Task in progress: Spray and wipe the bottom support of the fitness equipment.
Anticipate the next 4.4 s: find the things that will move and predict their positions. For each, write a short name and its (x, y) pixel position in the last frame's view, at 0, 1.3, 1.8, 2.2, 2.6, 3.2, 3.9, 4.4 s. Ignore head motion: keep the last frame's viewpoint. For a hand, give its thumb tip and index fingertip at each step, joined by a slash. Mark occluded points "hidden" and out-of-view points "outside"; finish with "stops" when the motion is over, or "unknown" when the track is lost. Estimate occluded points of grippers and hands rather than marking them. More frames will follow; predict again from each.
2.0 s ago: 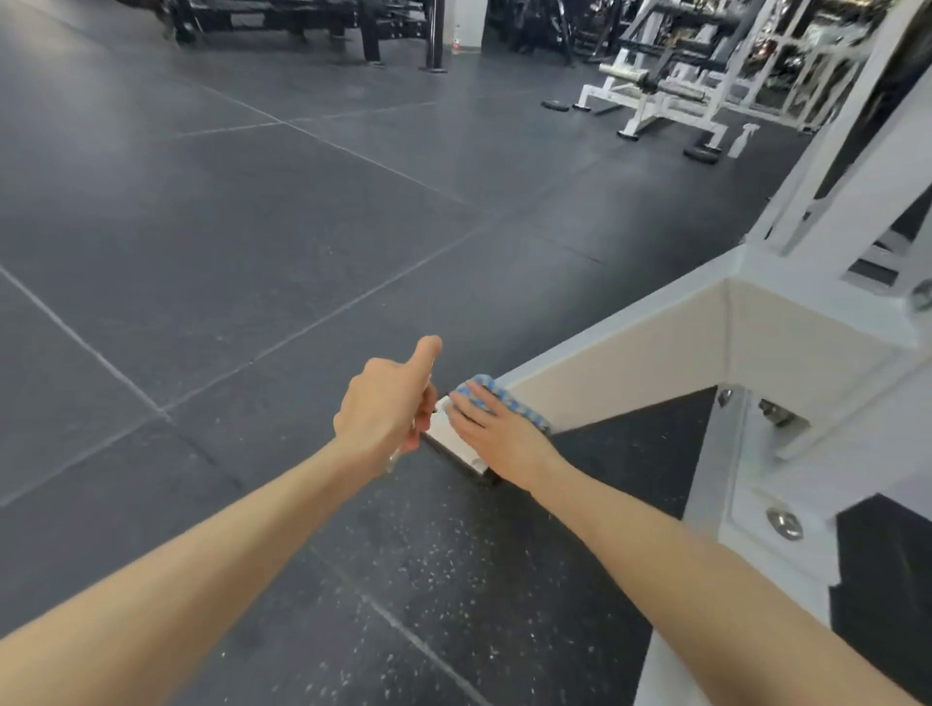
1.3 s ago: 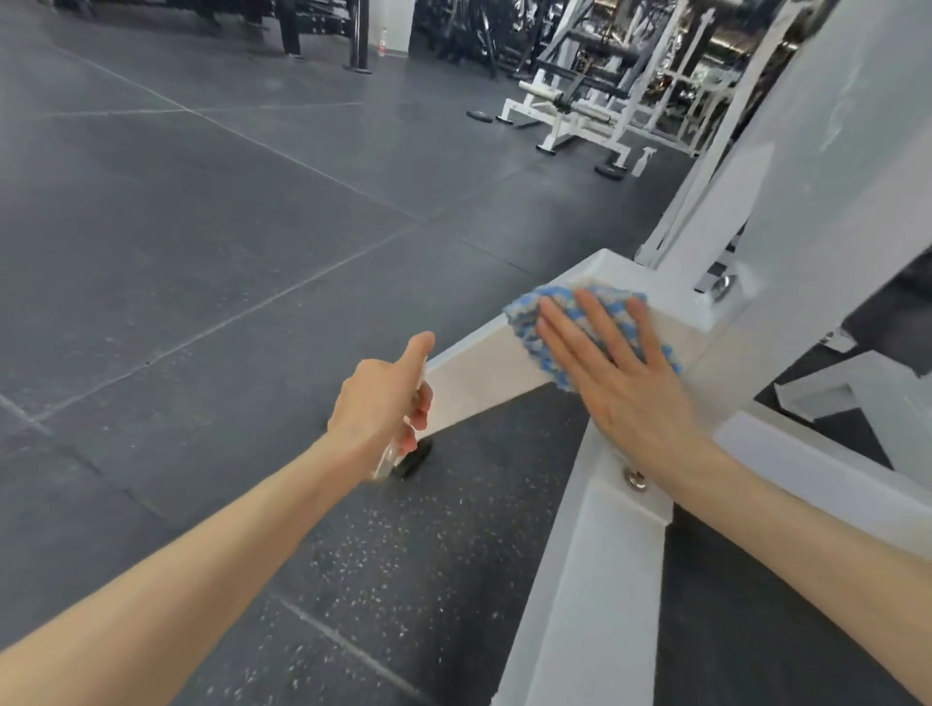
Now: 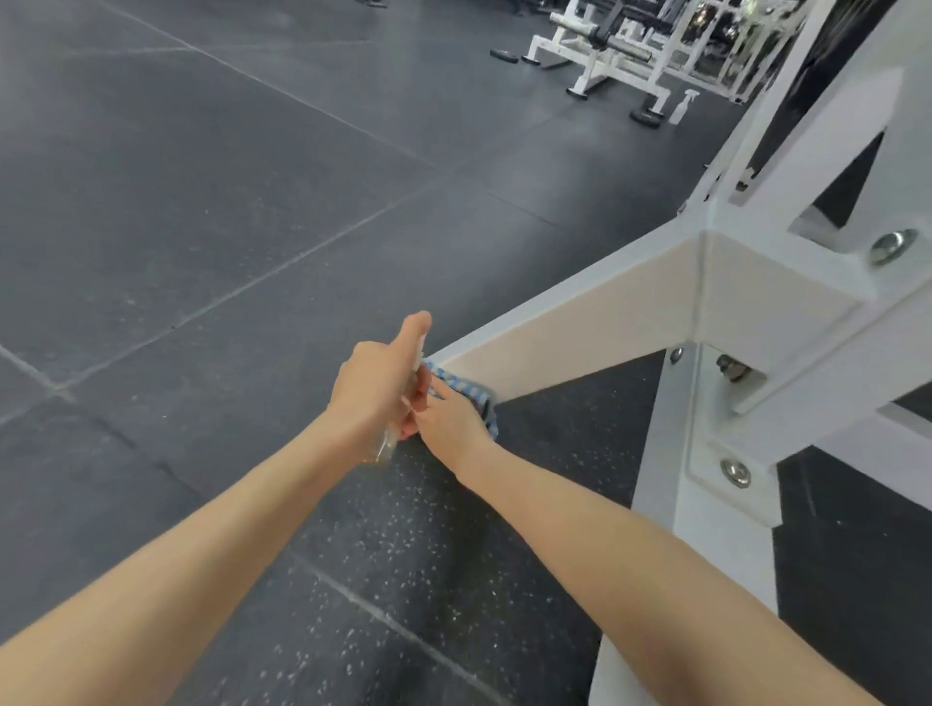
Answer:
blue and white cleaning cloth: (466, 397) outside outside outside outside outside outside outside
small clear spray bottle: (398, 410) outside outside outside outside outside outside outside
left hand: (429, 322)/(422, 389) outside outside unknown
right hand: (429, 432)/(396, 391) outside outside outside outside outside outside outside

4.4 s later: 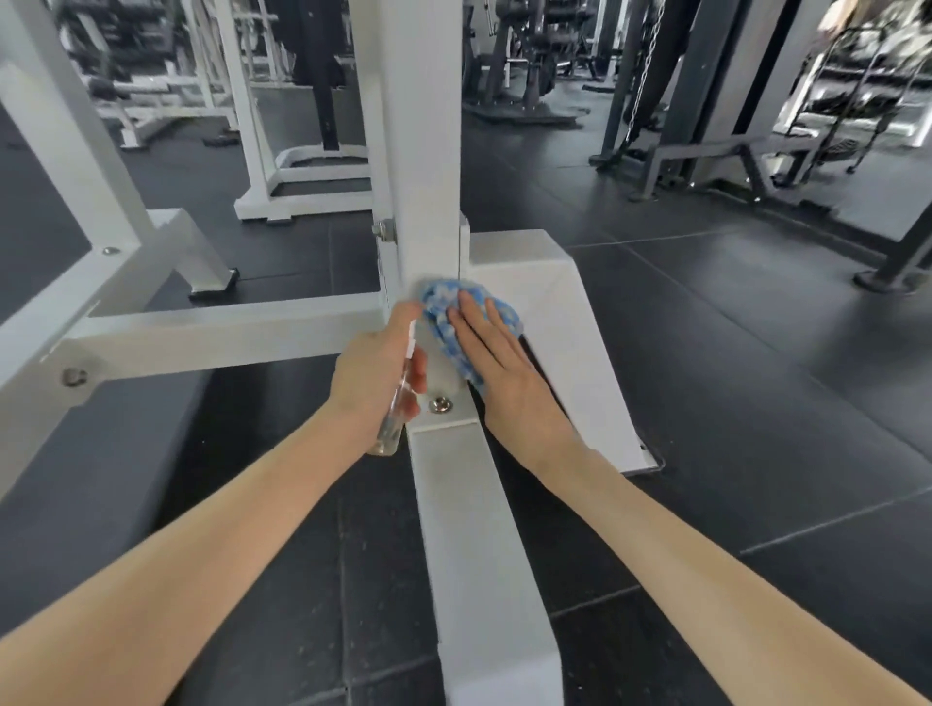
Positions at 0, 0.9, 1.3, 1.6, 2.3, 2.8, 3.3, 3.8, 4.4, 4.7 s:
blue and white cleaning cloth: (466, 323) (429, 520) (419, 533) (431, 447) (482, 642) outside (533, 684) (553, 617) (439, 377) (460, 234)
small clear spray bottle: (399, 396) (356, 499) (394, 472) (368, 428) (346, 668) outside outside (330, 703) (291, 474) (298, 317)
left hand: (418, 301)/(426, 365) (396, 399)/(390, 476) (445, 382)/(439, 421) (420, 343)/(409, 399) (387, 523)/(391, 633) (393, 585)/outside (364, 584)/outside (362, 538)/(382, 653) (320, 333)/(330, 430) (328, 166)/(344, 265)
right hand: (476, 380)/(457, 309) (437, 541)/(417, 520) (427, 537)/(407, 511) (425, 459)/(412, 435) outside/(421, 677) outside unknown

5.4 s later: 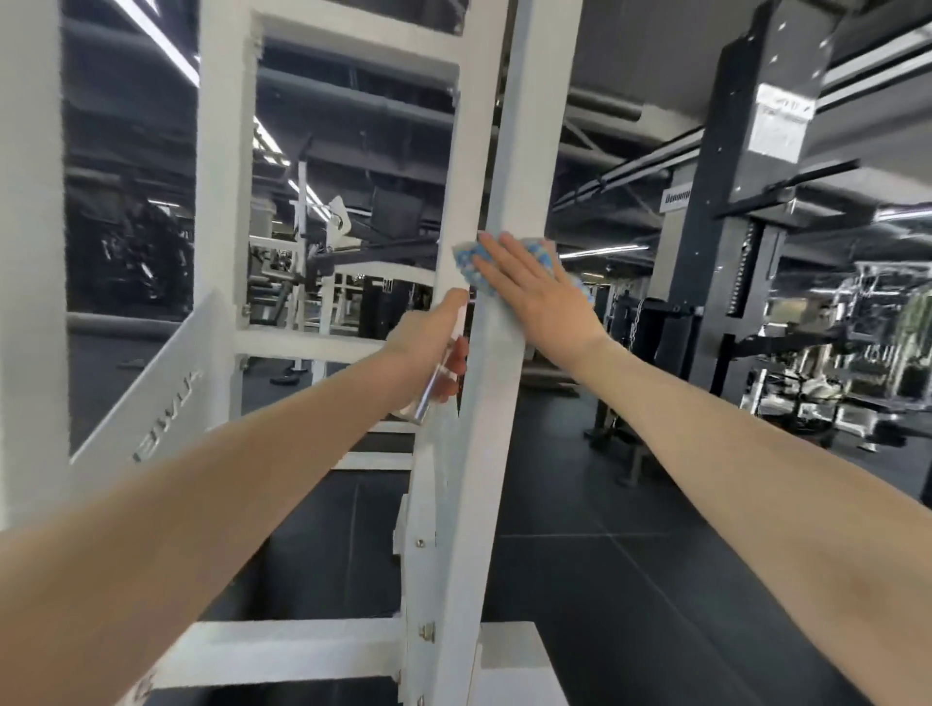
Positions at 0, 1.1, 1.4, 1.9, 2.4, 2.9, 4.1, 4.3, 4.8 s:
blue and white cleaning cloth: (510, 265) (545, 125) outside outside outside outside outside hidden hidden
small clear spray bottle: (435, 373) outside outside outside outside outside outside outside hidden
left hand: (471, 290)/(472, 338) outside outside outside outside outside outside outside unknown
right hand: (532, 291)/(481, 248) (539, 175)/(529, 164) outside outside outside outside outside unknown

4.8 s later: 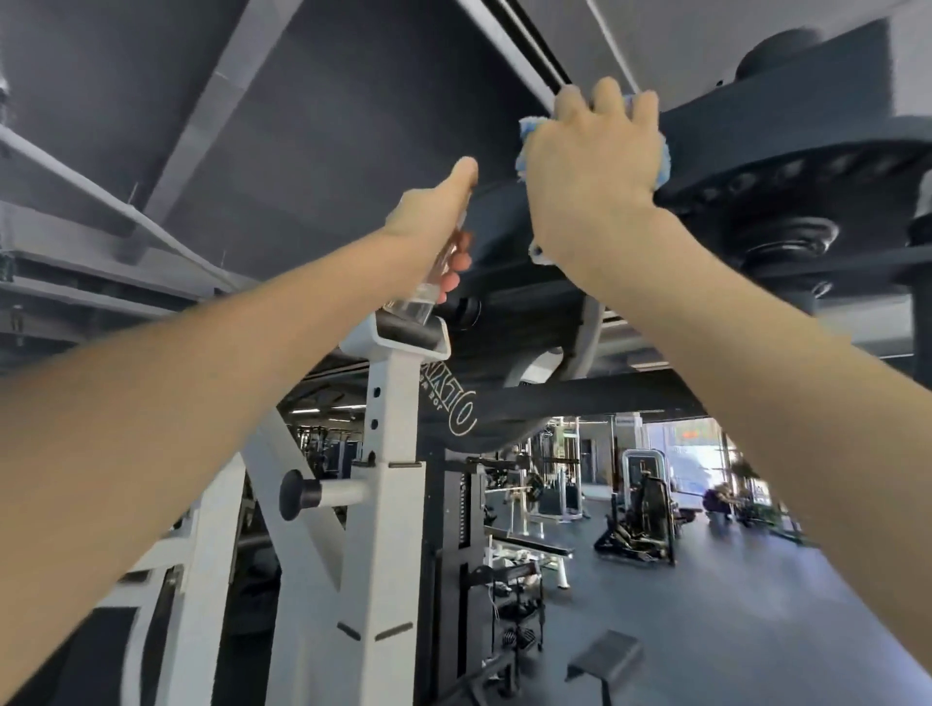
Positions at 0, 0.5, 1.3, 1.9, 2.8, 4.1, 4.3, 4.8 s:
blue and white cleaning cloth: (591, 153) (590, 162) (611, 146) (407, 251) (341, 280) (321, 279) (307, 284) (300, 288)
small clear spray bottle: (431, 271) (412, 265) (389, 288) (275, 345) (182, 373) (198, 405) (190, 397) (170, 402)
left hand: (476, 175)/(469, 221) (437, 170)/(438, 217) (422, 208)/(414, 260) (315, 277)/(303, 321) (232, 311)/(216, 353) (228, 353)/(220, 382) (222, 349)/(214, 377) (207, 357)/(198, 388)
right hand: (556, 173)/(550, 124) (557, 173)/(551, 106) (568, 174)/(585, 113) (390, 268)/(365, 236) (306, 277)/(310, 254) (295, 300)/(297, 274) (291, 305)/(287, 278) (276, 310)/(281, 288)

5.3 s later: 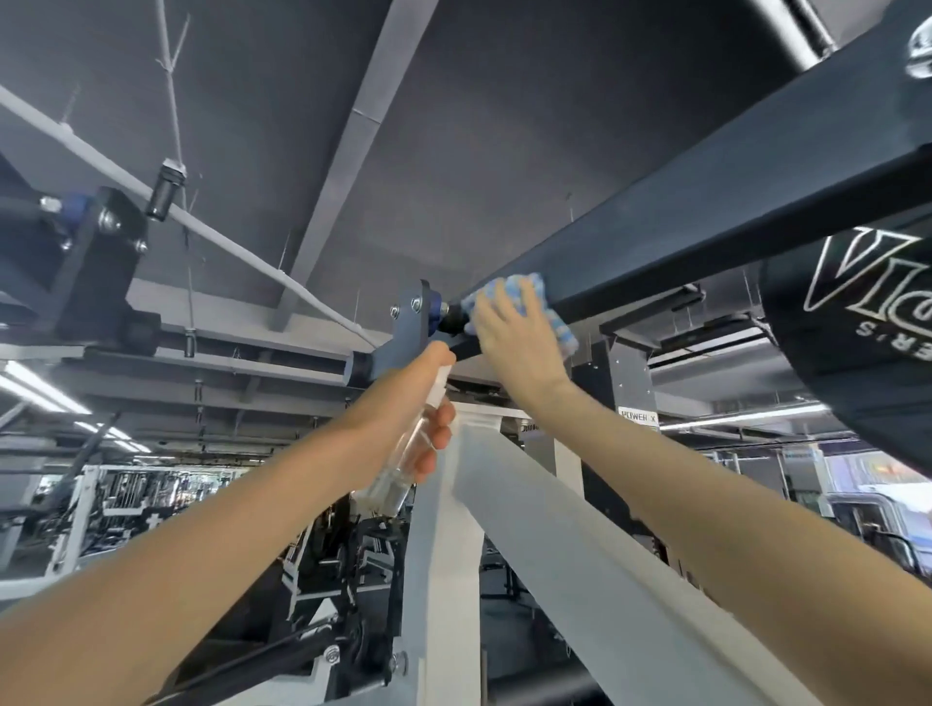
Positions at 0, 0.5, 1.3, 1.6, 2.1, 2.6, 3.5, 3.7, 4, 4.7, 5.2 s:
blue and white cleaning cloth: (521, 311) (541, 249) (571, 266) (608, 264) (527, 406) (524, 449) hidden hidden hidden hidden hidden
small clear spray bottle: (406, 451) (436, 432) (464, 444) (448, 436) (391, 465) (400, 524) hidden hidden hidden hidden hidden
left hand: (460, 359)/(445, 422) (480, 347)/(468, 406) (509, 355)/(502, 414) (505, 341)/(493, 408) (453, 364)/(441, 431) (459, 416)/(449, 493) unknown
right hand: (497, 334)/(488, 293) (496, 272)/(512, 252) (531, 284)/(526, 265) (576, 302)/(559, 269) (509, 419)/(495, 383) (508, 446)/(514, 432) unknown

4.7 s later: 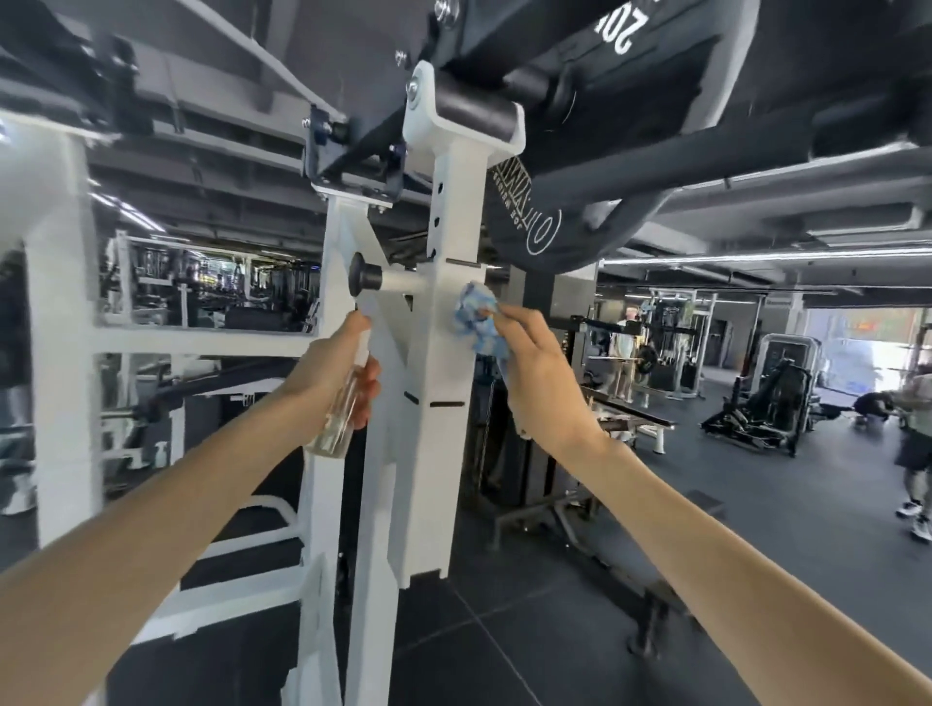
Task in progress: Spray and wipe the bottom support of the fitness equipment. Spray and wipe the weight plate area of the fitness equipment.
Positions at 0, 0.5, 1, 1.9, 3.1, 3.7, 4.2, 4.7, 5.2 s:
blue and white cleaning cloth: (482, 323) (524, 283) (585, 284) (639, 163) (684, 52) (667, 33) outside outside outside
small clear spray bottle: (341, 399) (394, 368) (500, 352) (559, 331) (838, 126) outside outside outside outside
left hand: (376, 323)/(375, 372) (441, 275)/(442, 340) (551, 251)/(544, 323) (578, 227)/(579, 299) (842, 23)/(825, 100) outside outside outside outside
right hand: (514, 368)/(491, 318) (575, 326)/(540, 275) (627, 324)/(595, 275) (645, 196)/(642, 144) (658, 106)/(674, 41) (646, 90)/(656, 25) (652, 41)/outside outside outside

